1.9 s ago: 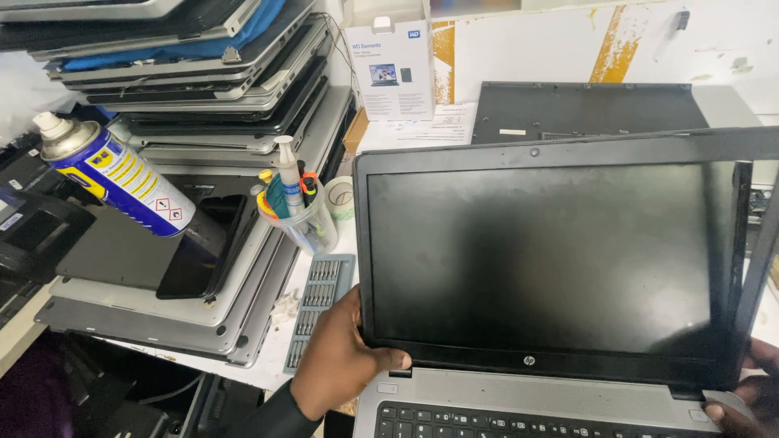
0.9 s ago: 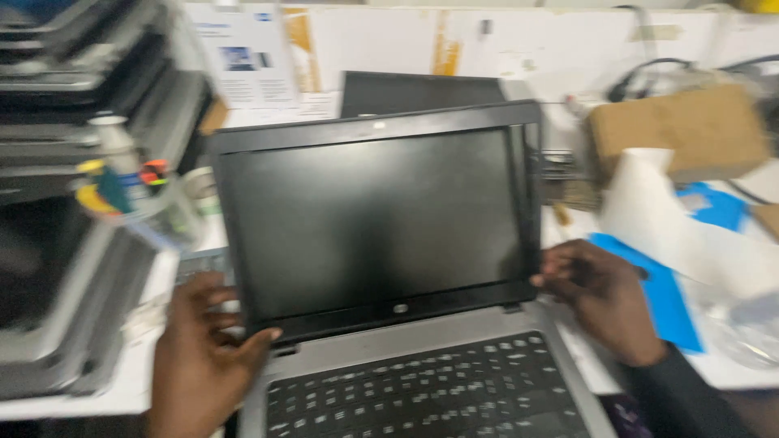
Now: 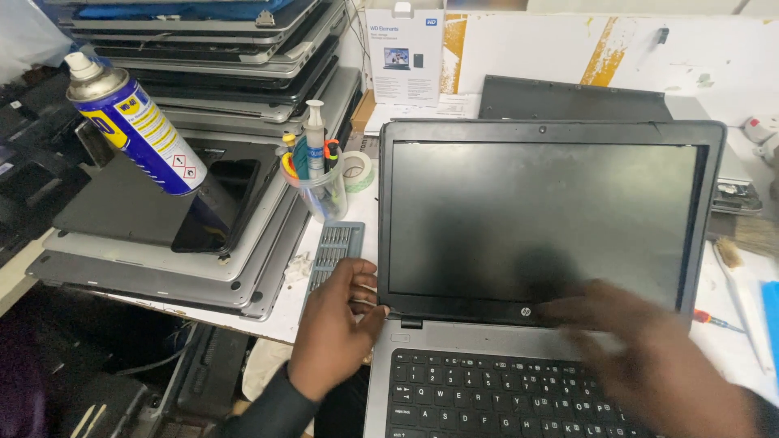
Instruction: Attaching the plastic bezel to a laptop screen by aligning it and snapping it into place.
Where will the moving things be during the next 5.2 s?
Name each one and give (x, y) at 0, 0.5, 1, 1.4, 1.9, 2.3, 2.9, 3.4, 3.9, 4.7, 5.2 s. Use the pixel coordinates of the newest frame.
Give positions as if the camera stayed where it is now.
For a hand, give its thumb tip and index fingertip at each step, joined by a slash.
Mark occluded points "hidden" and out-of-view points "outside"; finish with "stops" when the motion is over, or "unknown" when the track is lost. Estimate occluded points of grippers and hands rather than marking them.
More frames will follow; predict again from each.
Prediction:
black plastic laptop screen bezel: (539, 225) (515, 242) (502, 250) (495, 256) (499, 255) (499, 253) (500, 256) stops
left hand: (382, 312)/(375, 273) (398, 436)/(398, 395) (388, 393)/(392, 385) (394, 380)/(400, 397) (399, 377)/(396, 394) (384, 393)/(398, 391) (395, 380)/(407, 379) (392, 371)/(406, 358) (392, 377)/(400, 364) (379, 357)/(361, 388) (366, 386)/(364, 392)
right hand: (569, 333)/(542, 315) (414, 340)/(403, 319) (404, 381)/(409, 386) (408, 397)/(404, 404) (405, 419)/(401, 400) (426, 413)/(402, 386) (426, 425)/(401, 385) (436, 423)/(405, 387) (428, 427)/(405, 396) (430, 372)/(409, 376) (410, 374)/(404, 369)

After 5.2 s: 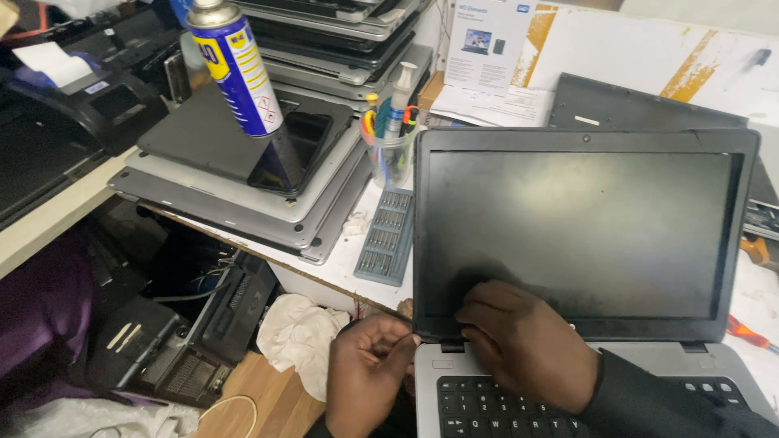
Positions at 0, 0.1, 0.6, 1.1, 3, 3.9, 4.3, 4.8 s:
black plastic laptop screen bezel: (579, 236) (579, 235) (577, 231) (549, 228) (556, 229) (577, 230) (583, 233) (595, 233)
left hand: (415, 337)/(413, 342) (415, 336)/(416, 342) (412, 337)/(411, 338) (409, 328)/(403, 330) (409, 342)/(411, 328) (417, 318)/(429, 316) (416, 305)/(414, 320) (408, 290)/(425, 272)
right hand: (466, 330)/(459, 325) (467, 330)/(457, 322) (463, 329)/(455, 326) (462, 329)/(451, 324) (468, 330)/(458, 333) (461, 314)/(469, 320) (478, 333)/(459, 313) (468, 325)/(455, 316)

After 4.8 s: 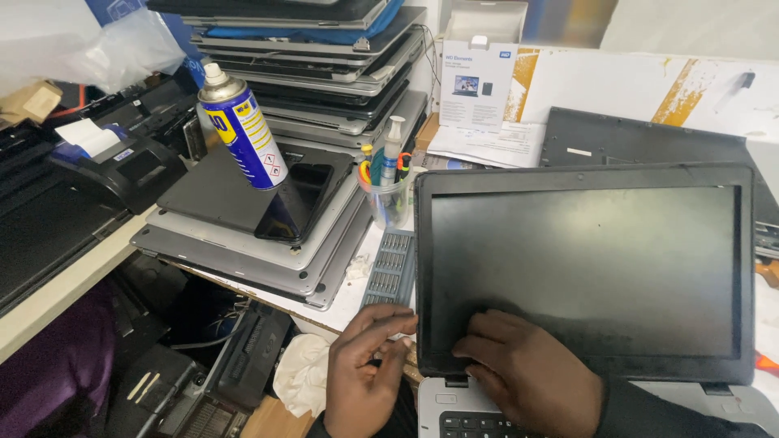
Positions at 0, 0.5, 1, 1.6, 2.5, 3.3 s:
left hand: (404, 337)/(420, 318) (414, 335)/(415, 308) (418, 340)/(417, 304) (423, 336)/(422, 312) (426, 336)/(424, 313) (408, 371)/(418, 347)
right hand: (468, 369)/(455, 360) (468, 366)/(455, 361) (466, 369)/(451, 354) (457, 358)/(461, 355) (460, 356)/(462, 356) (445, 363)/(455, 349)

